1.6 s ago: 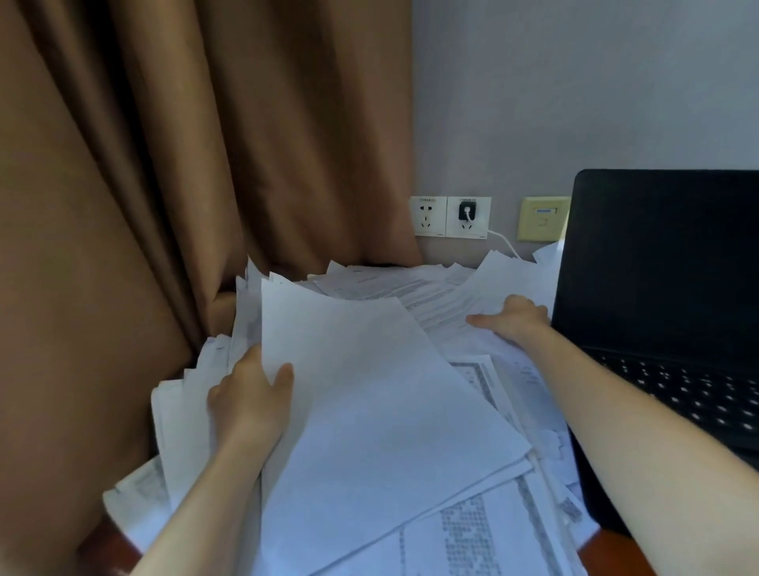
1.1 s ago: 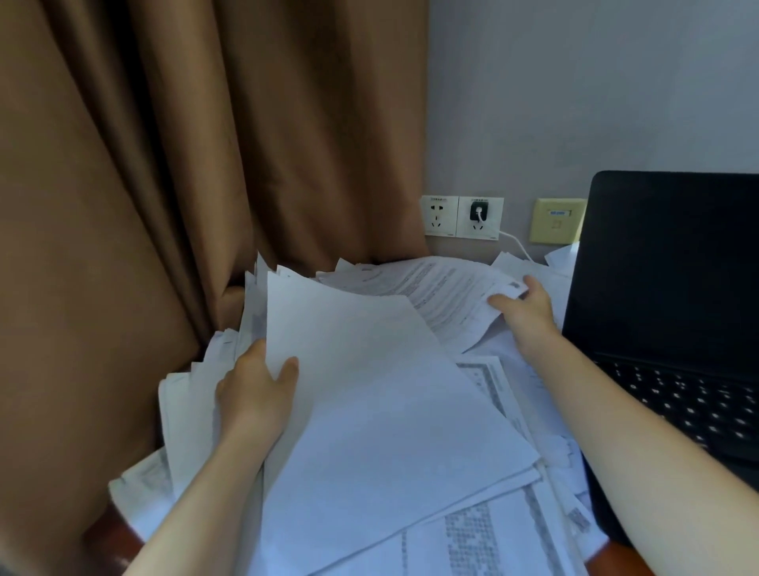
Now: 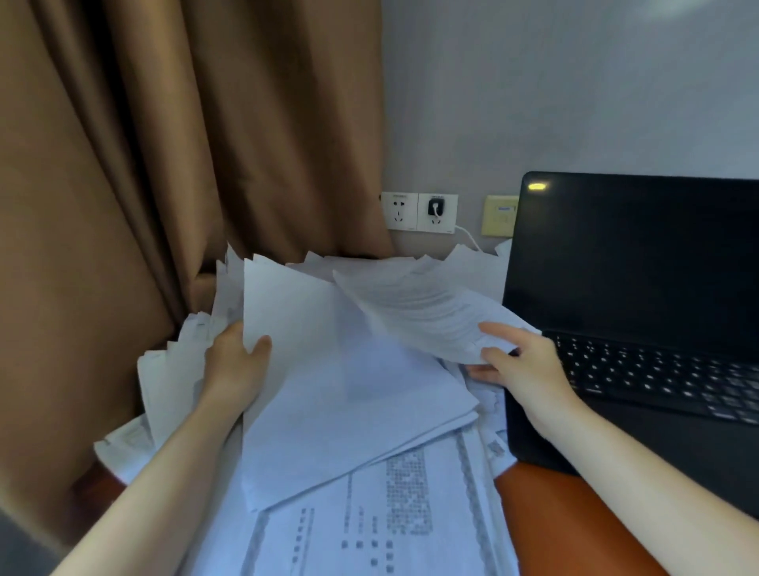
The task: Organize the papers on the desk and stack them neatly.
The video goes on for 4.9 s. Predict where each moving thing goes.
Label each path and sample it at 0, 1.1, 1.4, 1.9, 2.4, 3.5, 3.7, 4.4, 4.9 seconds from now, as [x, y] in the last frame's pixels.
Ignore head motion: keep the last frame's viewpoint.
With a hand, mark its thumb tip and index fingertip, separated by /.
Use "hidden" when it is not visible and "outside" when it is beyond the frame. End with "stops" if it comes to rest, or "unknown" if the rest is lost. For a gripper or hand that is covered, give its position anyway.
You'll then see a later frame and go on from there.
stack of white papers: [332, 386] [345, 385] [327, 368] [349, 389] [351, 393] [334, 388] [339, 390] [338, 397] [345, 400]
printed form with table and QR code: [427, 315] [342, 361] [322, 346] [349, 370] [345, 373] hidden hidden hidden hidden
bordered business license papers: [374, 499] [374, 499] [373, 505] [481, 384] [579, 268] [335, 366] [336, 366] [337, 373] [356, 461]
blank white sheet: hidden [455, 296] [455, 296] [455, 296] [455, 296] [455, 296] [451, 285] [433, 265] [337, 351]
left hand: [262, 333]/[265, 321] [270, 333]/[271, 317] [248, 328]/[237, 313] [287, 334]/[288, 318] [282, 332]/[279, 315] [257, 327]/[250, 314] [257, 328]/[252, 323] [259, 333]/[262, 323] [267, 332]/[275, 328]
right hand: [484, 351]/[477, 324] [462, 377]/[451, 371] [446, 399]/[438, 396] [494, 360]/[490, 351] [617, 308]/[611, 293] [437, 321]/[457, 303] [442, 317]/[459, 325] [451, 314]/[436, 313] [367, 368]/[360, 376]

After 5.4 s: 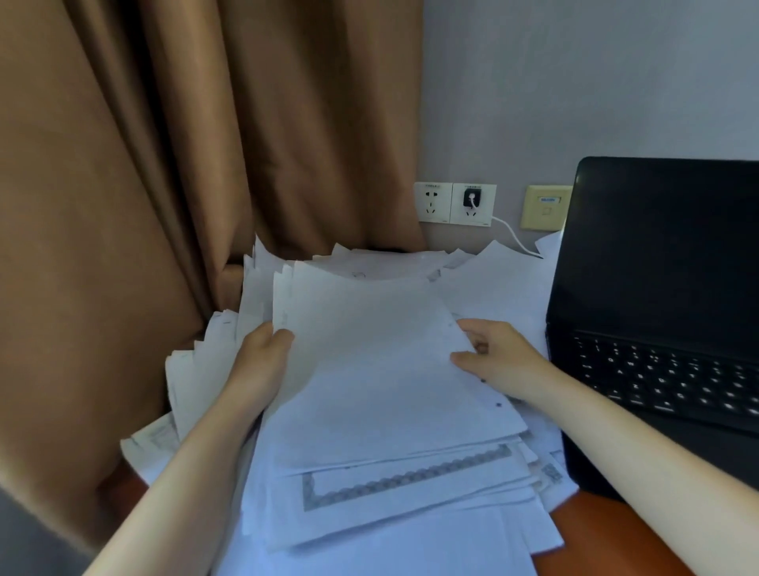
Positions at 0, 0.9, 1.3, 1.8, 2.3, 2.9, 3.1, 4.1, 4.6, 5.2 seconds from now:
stack of white papers: [379, 404] [368, 391] [367, 391] [374, 397] [375, 394] [365, 381] [353, 375] [364, 398] [362, 396] [365, 403]
bordered business license papers: [397, 487] [397, 464] [395, 466] [397, 465] hidden hidden hidden hidden hidden hidden
blank white sheet: [379, 368] [356, 357] [362, 357] [362, 398] hidden hidden hidden hidden hidden hidden
blank white sheet: [498, 285] [498, 285] [506, 273] [363, 309] [366, 367] [357, 359] [345, 346] hidden hidden hidden
blank white sheet: hidden hidden hidden [518, 300] [518, 300] [518, 300] [513, 289] [358, 368] [356, 366] [347, 397]
printed sheet with handwriting: hidden hidden hidden [467, 306] [467, 306] [467, 306] [467, 306] [467, 306] [483, 309] [379, 270]
left hand: [289, 330]/[305, 335] [280, 327]/[279, 316] [281, 330]/[280, 319] [263, 307]/[273, 319] [303, 334]/[292, 326] [286, 331]/[274, 316] [275, 330]/[265, 314] [282, 338]/[285, 324] [280, 334]/[280, 324] [276, 329]/[288, 332]
right hand: [448, 354]/[438, 341] [475, 330]/[505, 330] [523, 317]/[519, 318] [424, 352]/[416, 354] [450, 364]/[436, 338] [499, 359]/[505, 354] [535, 333]/[527, 347] [497, 366]/[497, 368] [517, 345]/[535, 365] [421, 373]/[421, 370]

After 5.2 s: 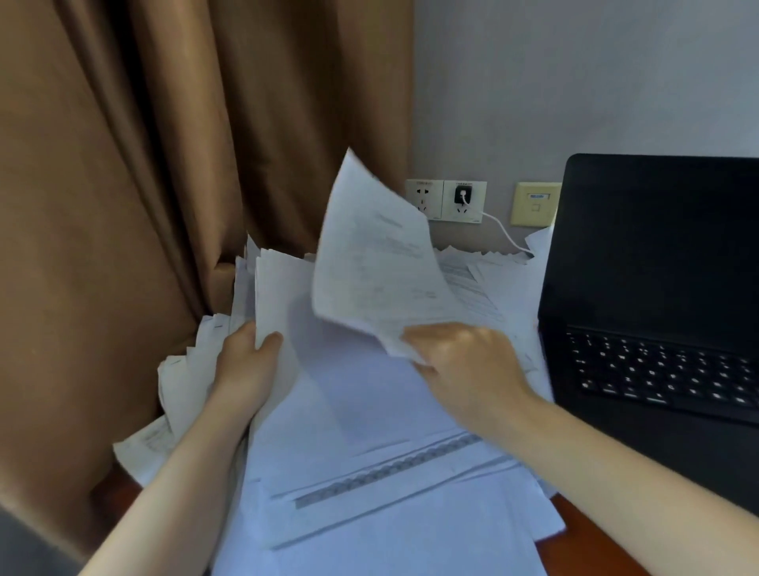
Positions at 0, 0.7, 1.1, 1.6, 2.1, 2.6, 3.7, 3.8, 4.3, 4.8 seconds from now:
stack of white papers: [362, 398] [371, 397] [363, 390] [376, 375] [383, 368] [375, 384] [371, 382] [373, 382] [368, 382] [376, 382]
printed sheet with handwriting: [379, 261] [364, 363] [356, 355] [368, 344] [379, 332] [362, 391] [349, 395] [350, 396] hidden hidden
blank white sheets: hidden [516, 286] [516, 286] [513, 269] [482, 251] [426, 298] [375, 311] [377, 313] [383, 347] [376, 364]
left hand: [271, 325]/[283, 328] [280, 321]/[287, 320] [293, 334]/[281, 311] [298, 319]/[291, 303] [314, 312]/[307, 292] [285, 295]/[300, 305] [268, 302]/[268, 292] [255, 293]/[264, 291] [288, 309]/[245, 275] [318, 320]/[296, 313]
right hand: [418, 366]/[419, 363] [466, 344]/[464, 347] [487, 327]/[494, 321] [519, 305]/[514, 294] [484, 281]/[490, 297] [363, 336]/[368, 347] [346, 345]/[383, 354] [358, 311]/[378, 344] [432, 310]/[443, 311] [454, 322]/[447, 332]

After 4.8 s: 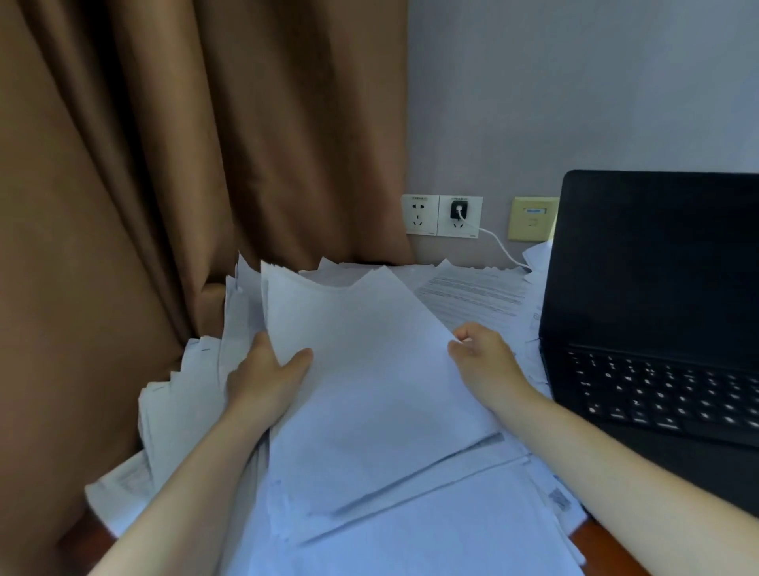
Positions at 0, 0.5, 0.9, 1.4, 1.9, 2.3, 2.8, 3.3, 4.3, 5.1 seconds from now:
stack of white papers: [374, 410] [352, 376] [349, 377] [368, 402] [356, 382] [346, 370] [356, 365] [346, 389] [365, 421] [347, 395]
blank white sheets: [374, 392] [347, 364] [343, 365] [356, 421] hidden hidden hidden hidden hidden hidden
printed form with table and QR code: [474, 297] [474, 297] [473, 286] [376, 326] [349, 366] [339, 361] [352, 356] [352, 374] hidden hidden
blank white sheet: [421, 534] [421, 534] [421, 534] [421, 534] [421, 534] [413, 525] [503, 451] [601, 287] [375, 421] [349, 390]
left hand: [313, 344]/[289, 336] [269, 334]/[255, 309] [263, 333]/[249, 312] [261, 323]/[275, 332] [278, 335]/[278, 317] [261, 335]/[253, 318] [276, 336]/[279, 316] [271, 336]/[278, 318] [298, 350]/[302, 341] [263, 334]/[264, 326]
right hand: [454, 343]/[447, 354] [471, 361]/[476, 321] [508, 299]/[513, 308] [445, 379]/[425, 362] [471, 354]/[457, 338] [467, 373]/[473, 382] [519, 341]/[516, 352] [620, 297]/[622, 279] [425, 370]/[433, 346] [540, 337]/[525, 335]

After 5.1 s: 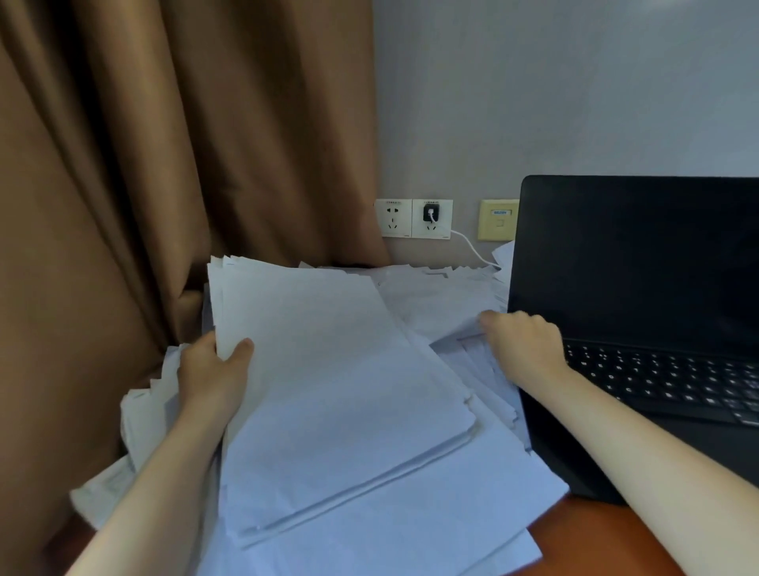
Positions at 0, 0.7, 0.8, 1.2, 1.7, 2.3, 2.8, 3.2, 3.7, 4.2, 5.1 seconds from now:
stack of white papers: [326, 392] [340, 409] [338, 409] [336, 402] [344, 403] [336, 399] [339, 403] [336, 399] [340, 395] [355, 416] [305, 355]
blank white sheet: [326, 386] [358, 470] [356, 470] hidden hidden hidden hidden hidden hidden hidden hidden
blank white sheet: [439, 306] [334, 361] [338, 373] [326, 379] [332, 373] [325, 373] [326, 372] [325, 369] [339, 370] hidden hidden
papers with two round stamps: hidden [384, 284] [384, 284] [384, 284] [384, 284] [419, 281] [417, 283] [428, 244] [454, 209] [366, 380] [302, 349]
few blank white sheets: [439, 511] [439, 511] [439, 511] [439, 511] [439, 511] [439, 511] [439, 511] [439, 511] [439, 511] [431, 504] [417, 492]
left hand: [242, 337]/[243, 330] [224, 312]/[229, 333] [236, 316]/[249, 340] [258, 348]/[252, 333] [255, 345]/[246, 332] [249, 345]/[243, 330] [251, 345]/[247, 332] [250, 342]/[247, 329] [261, 343]/[270, 336] [269, 336]/[284, 337] [210, 331]/[203, 306]
right hand: [504, 329]/[491, 328] [442, 384]/[413, 356] [433, 392]/[404, 362] [426, 330]/[414, 333] [390, 306]/[396, 298] [438, 295]/[463, 262] [429, 285]/[445, 279] [451, 276]/[442, 283] [515, 238]/[513, 223] [420, 327]/[406, 326] [437, 371]/[436, 365]

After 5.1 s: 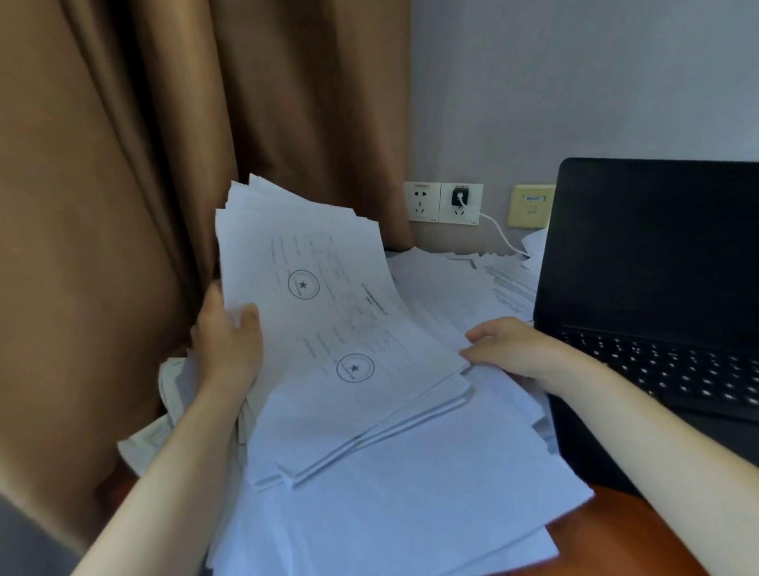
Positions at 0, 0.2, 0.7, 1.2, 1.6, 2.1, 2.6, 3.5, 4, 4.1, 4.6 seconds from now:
stack of white papers: [332, 333] [329, 334] [346, 347] [355, 371] [352, 373] [339, 379] [358, 401] [354, 382] [347, 371] [348, 373] [351, 391]
papers with two round stamps: [330, 327] [327, 325] [344, 335] [352, 356] [350, 352] [344, 355] hidden hidden hidden hidden hidden
few blank white sheets: [439, 469] [443, 462] [491, 332] [489, 346] [500, 293] [582, 240] [414, 349] [355, 369] [343, 359] [344, 360] [288, 397]
bundle of blank white sheets: hidden hidden hidden hidden hidden [468, 342] [467, 328] [465, 304] [536, 212] [561, 197] [403, 318]
left hand: [244, 304]/[237, 280] [243, 303]/[232, 279] [260, 304]/[255, 283] [275, 314]/[273, 302] [269, 316]/[271, 301] [268, 316]/[267, 309] [279, 304]/[292, 330] [277, 316]/[271, 303] [263, 313]/[259, 303] [262, 313]/[260, 304] [272, 320]/[276, 315]
right hand: [462, 355]/[461, 350] [459, 364]/[449, 366] [523, 316]/[514, 326] [483, 323]/[494, 315] [558, 290]/[558, 315] [634, 285]/[642, 270] [469, 305]/[458, 311] [493, 320]/[510, 332] [603, 278]/[616, 295] [615, 275]/[629, 293] [486, 306]/[469, 314]

